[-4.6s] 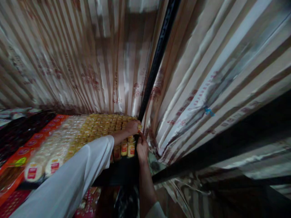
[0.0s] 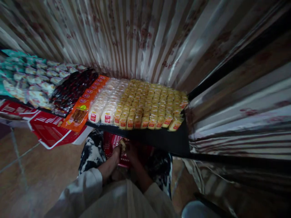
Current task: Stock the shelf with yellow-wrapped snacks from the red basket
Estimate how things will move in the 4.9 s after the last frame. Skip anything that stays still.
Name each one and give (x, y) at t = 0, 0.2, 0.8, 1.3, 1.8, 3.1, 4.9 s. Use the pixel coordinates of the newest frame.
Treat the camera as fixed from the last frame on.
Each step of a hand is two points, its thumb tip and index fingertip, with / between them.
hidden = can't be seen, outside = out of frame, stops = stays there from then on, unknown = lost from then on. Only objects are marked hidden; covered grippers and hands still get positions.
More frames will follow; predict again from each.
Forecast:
yellow-wrapped snack: (123, 145) (125, 147) (142, 157) (163, 161) (171, 150) (197, 107) (186, 108)
left hand: (123, 145)/(125, 144) (124, 149)/(124, 146) (135, 158)/(138, 151) (157, 160)/(158, 154) (167, 159)/(164, 151) (194, 108)/(197, 107) (194, 136)/(202, 137)

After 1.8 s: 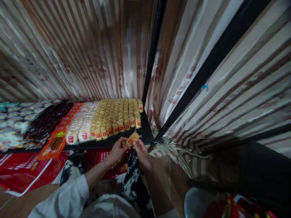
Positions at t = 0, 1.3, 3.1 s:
yellow-wrapped snack: (133, 139) (145, 106) (141, 109)
left hand: (131, 146)/(129, 142) (143, 107)/(145, 106) (141, 123)/(146, 122)
right hand: (134, 142)/(132, 139) (147, 115)/(146, 112) (143, 121)/(142, 117)

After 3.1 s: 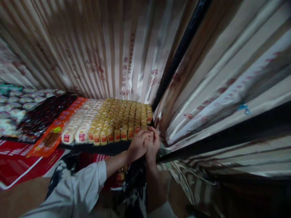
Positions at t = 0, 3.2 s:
left hand: (148, 139)/(154, 138) (104, 164)/(103, 160)

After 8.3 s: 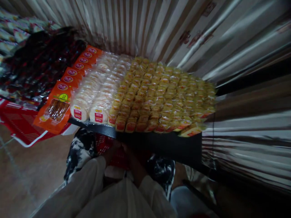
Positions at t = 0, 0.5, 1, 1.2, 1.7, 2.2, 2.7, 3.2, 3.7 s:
yellow-wrapped snack: hidden hidden (122, 150) (127, 156) (161, 162) (215, 144) (222, 121) (218, 115) (216, 115)

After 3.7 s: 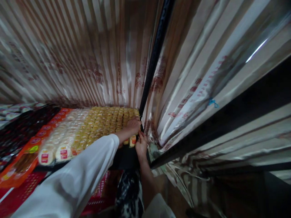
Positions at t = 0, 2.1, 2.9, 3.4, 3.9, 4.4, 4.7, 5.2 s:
yellow-wrapped snack: hidden hidden hidden (97, 184) (110, 175) (134, 142) (142, 132) (139, 131)

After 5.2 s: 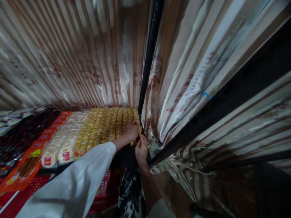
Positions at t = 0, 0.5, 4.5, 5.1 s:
yellow-wrapped snack: hidden hidden (100, 179) (107, 179)
left hand: (139, 129)/(139, 128) (138, 129)/(139, 128) (98, 180)/(99, 175) (102, 182)/(100, 179)
right hand: (140, 142)/(139, 133) (140, 141)/(138, 132) (102, 181)/(100, 177) (108, 179)/(113, 166)

